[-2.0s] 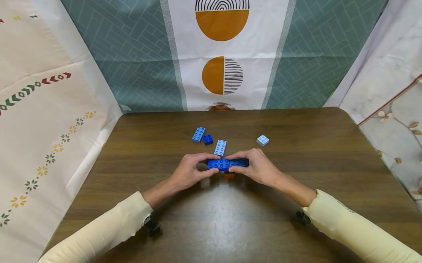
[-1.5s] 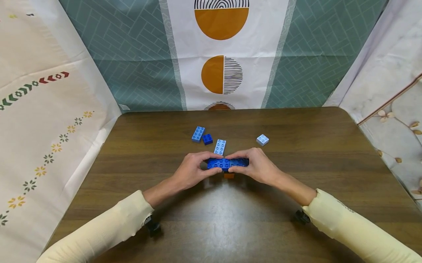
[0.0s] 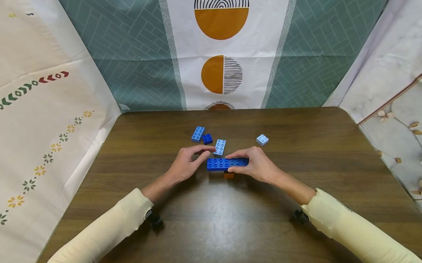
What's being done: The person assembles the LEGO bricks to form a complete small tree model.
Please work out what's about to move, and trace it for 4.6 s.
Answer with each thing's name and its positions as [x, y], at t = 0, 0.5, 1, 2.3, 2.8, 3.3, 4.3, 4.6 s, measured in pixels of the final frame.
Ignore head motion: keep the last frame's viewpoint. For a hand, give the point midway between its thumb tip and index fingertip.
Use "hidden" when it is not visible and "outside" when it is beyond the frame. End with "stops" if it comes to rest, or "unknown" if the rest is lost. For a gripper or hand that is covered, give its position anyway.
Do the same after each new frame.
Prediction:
pale blue 2x4 brick: [220, 147] [220, 147] [220, 147] [217, 144] [214, 143] [220, 156] [223, 161] [224, 161]
left hand: [210, 152] [212, 150] [217, 147] [211, 145] [206, 145] [211, 156] [216, 161] [216, 161]

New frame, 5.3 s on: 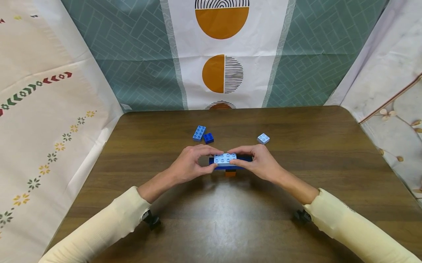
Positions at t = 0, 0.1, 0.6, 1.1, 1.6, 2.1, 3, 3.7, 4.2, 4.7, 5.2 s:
right hand: [227, 158] [227, 158] [227, 159] [228, 159] [227, 159] [228, 159] [228, 159] [240, 146] [262, 136] stops

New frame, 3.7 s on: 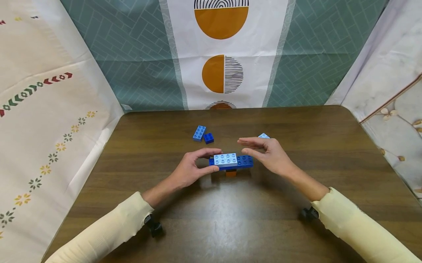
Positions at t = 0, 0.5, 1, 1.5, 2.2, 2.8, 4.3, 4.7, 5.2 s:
pale blue 2x2 brick: [264, 136] [264, 136] [263, 138] [263, 139] [249, 149] [242, 159] stops
right hand: [240, 146] [262, 136] [262, 136] [262, 137] [248, 147] [241, 158] [233, 161] stops

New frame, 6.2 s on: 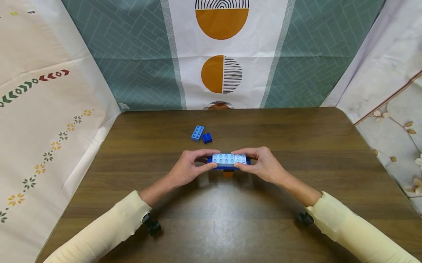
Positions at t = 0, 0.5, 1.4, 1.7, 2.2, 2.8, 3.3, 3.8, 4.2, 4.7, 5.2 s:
medium blue 2x4 brick: [198, 132] [198, 132] [198, 132] [198, 132] [198, 128] [218, 144] [228, 155] stops
left hand: [216, 159] [206, 145] [194, 130] [195, 131] [192, 129] [209, 145] [217, 155] [220, 156] stops

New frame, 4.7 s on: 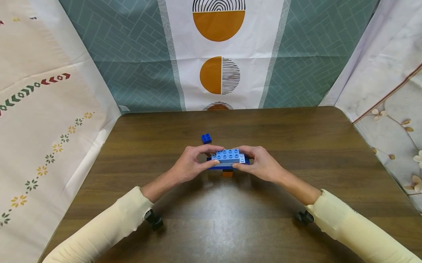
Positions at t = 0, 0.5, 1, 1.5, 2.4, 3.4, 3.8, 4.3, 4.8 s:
left hand: [219, 157] [220, 157] [219, 156] [220, 156] [221, 155] [204, 136] [198, 135] [202, 137] [203, 138]

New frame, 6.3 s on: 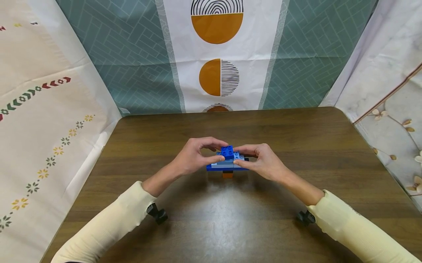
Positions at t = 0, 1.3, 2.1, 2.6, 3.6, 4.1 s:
LEGO tree model with blue base layer and orange trunk: [228, 167] [227, 167] [228, 167] [227, 166] [228, 162] [228, 157]
pale blue 2x4 brick: [222, 164] [223, 166] [223, 165] [222, 165] [222, 159] [223, 151]
pale blue 2x2 brick: [237, 165] [237, 166] [237, 165] [241, 162] [239, 158] [239, 151]
medium blue 2x4 brick: [229, 161] [229, 161] [229, 162] [228, 161] [228, 152] [228, 145]
dark blue 2x2 brick: [227, 152] [228, 154] [228, 154] [228, 154] [228, 145] [228, 138]
left hand: [224, 153] [225, 155] [225, 155] [210, 154] [207, 161] [208, 156]
right hand: [231, 157] [232, 157] [232, 157] [239, 159] [246, 161] [246, 156]

